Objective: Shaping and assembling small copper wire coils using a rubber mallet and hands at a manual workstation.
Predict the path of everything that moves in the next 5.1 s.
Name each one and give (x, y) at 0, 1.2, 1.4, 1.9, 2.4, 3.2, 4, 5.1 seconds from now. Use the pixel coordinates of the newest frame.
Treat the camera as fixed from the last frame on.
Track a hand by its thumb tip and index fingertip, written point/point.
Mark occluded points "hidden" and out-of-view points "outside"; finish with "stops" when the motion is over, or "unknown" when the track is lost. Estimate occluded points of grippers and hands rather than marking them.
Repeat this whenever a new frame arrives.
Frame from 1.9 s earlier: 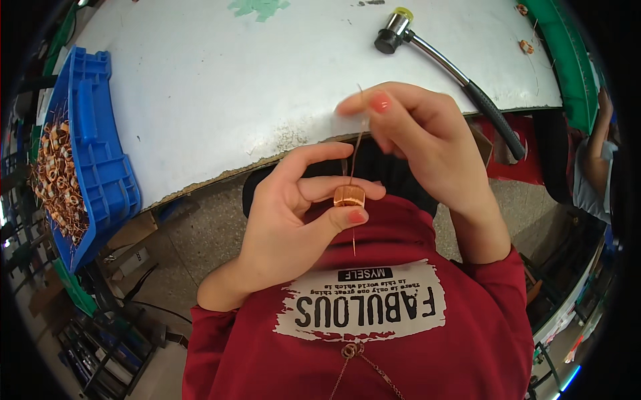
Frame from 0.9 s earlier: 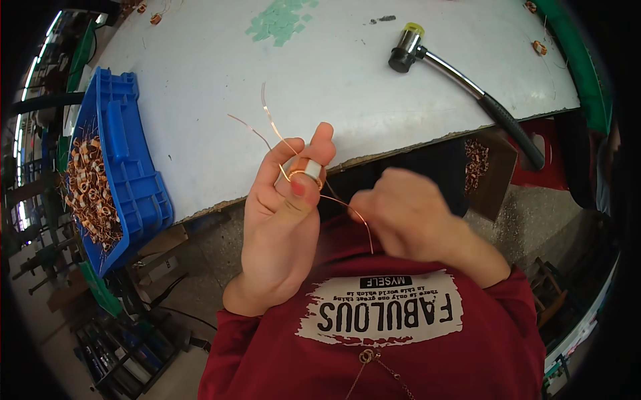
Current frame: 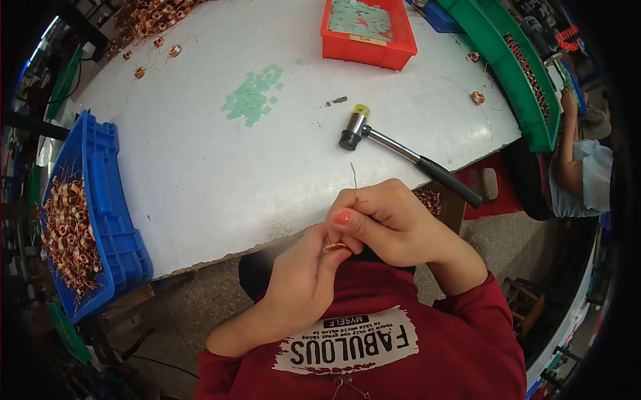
copper wire coil: (335, 246) (290, 234) (293, 238) (318, 238) (327, 240) (313, 240) (52, 217) hidden
small pale green spacer: hidden hidden hidden (338, 240) (326, 246) (318, 245) hidden hidden
left hand: (344, 254)/(346, 234) (294, 236)/(310, 229) (295, 249)/(310, 243) (316, 258)/(329, 260) (323, 261)/(341, 240) (320, 256)/(331, 231) (61, 220)/(64, 198) (152, 67)/(147, 69)
right hand: (336, 217)/(340, 242) (305, 68)/(314, 62) (302, 100)/(300, 87) (351, 242)/(344, 240) (342, 253)/(328, 247) (374, 228)/(370, 205) (359, 216)/(347, 211) (354, 213)/(347, 210)

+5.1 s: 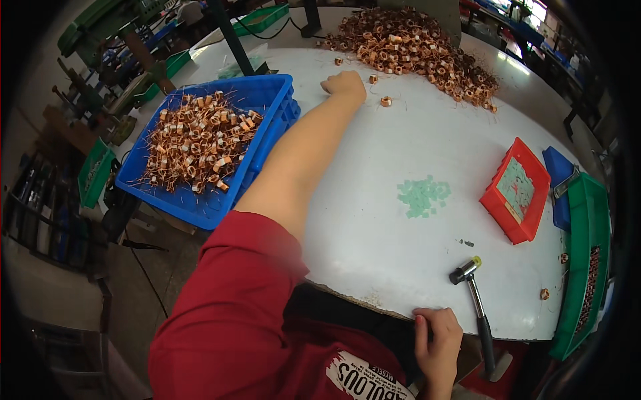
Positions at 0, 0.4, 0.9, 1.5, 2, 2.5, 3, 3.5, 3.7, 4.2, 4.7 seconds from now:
copper wire coil: (344, 77) (343, 72) (440, 236) (389, 349) (390, 352) (384, 358) (378, 322) (387, 326) (387, 334) (394, 321) (393, 367)
left hand: (354, 89)/(347, 86) (348, 77)/(345, 79) (431, 243)/(443, 223) (388, 349)/(408, 337) (387, 349)/(407, 343) (379, 355)/(400, 351) (371, 320)/(387, 304) (386, 329)/(400, 312) (386, 340)/(402, 318) (402, 325)/(414, 306) (392, 374)/(390, 346)
right hand: (422, 321)/(420, 316) (424, 320)/(421, 315) (438, 328)/(436, 317) (420, 345)/(416, 343) (423, 307)/(415, 320) (410, 308)/(395, 330) (398, 355)/(387, 356) (387, 387)/(383, 380) (369, 370)/(373, 361) (376, 366)/(380, 354) (413, 353)/(394, 363)

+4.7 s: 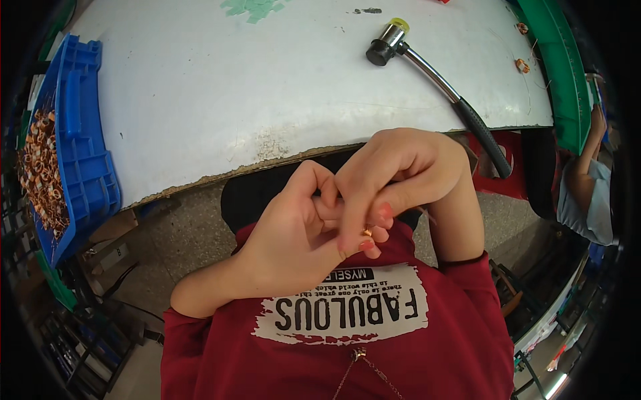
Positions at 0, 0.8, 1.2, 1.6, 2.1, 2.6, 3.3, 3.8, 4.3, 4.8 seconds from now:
copper wire coil: (366, 233) (347, 213) (279, 151) (259, 162) (324, 167) (344, 170) (277, 159) (263, 136) (307, 141) (305, 144)
small pale green spacer: hidden hidden hidden hidden hidden hidden hidden (332, 115) (318, 147) (307, 150)
left hand: (369, 247)/(335, 208) (351, 224)/(343, 175) (282, 160)/(277, 96) (260, 161)/(262, 110) (335, 170)/(311, 96) (342, 184)/(351, 168) (270, 164)/(297, 143) (262, 161)/(286, 129) (300, 156)/(330, 140) (303, 162)/(329, 156)
right hand: (371, 209)/(351, 239) (364, 145)/(345, 173) (308, 211)/(291, 190) (336, 188)/(324, 186) (382, 150)/(365, 148) (363, 120)/(359, 157) outside (350, 124)/(324, 90) (338, 156)/(321, 142) (325, 161)/(305, 146)

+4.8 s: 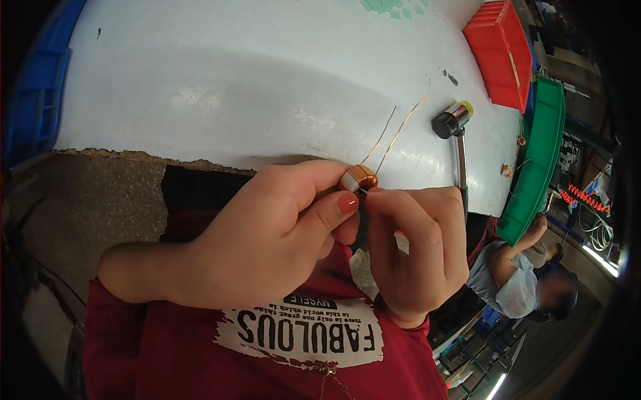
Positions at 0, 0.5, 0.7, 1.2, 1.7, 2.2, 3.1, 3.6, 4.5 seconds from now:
copper wire coil: (359, 181) (355, 177) (359, 176) (337, 207) (324, 167) (334, 161) stops
rubber mallet with steel shaft: (463, 180) (463, 180) (463, 180) (468, 179) (467, 224) (488, 243) (500, 267) (465, 214) (499, 248)
small pale green spacer: (365, 191) (358, 190) (356, 197) (349, 217) (337, 173) (345, 164) stops
left hand: (357, 203)/(373, 203) (337, 209)/(361, 199) (337, 206)/(362, 199) (332, 218)/(348, 256) (316, 181)/(336, 191) (329, 176)/(345, 179) (330, 179)/(349, 182) unknown
right hand: (371, 208)/(378, 194) (374, 195)/(367, 193) (380, 193)/(372, 191) (460, 198)/(476, 179) (443, 251)/(442, 232) (482, 250)/(458, 246) (492, 276)/(465, 256) (445, 236)/(447, 224) (481, 237)/(453, 239)

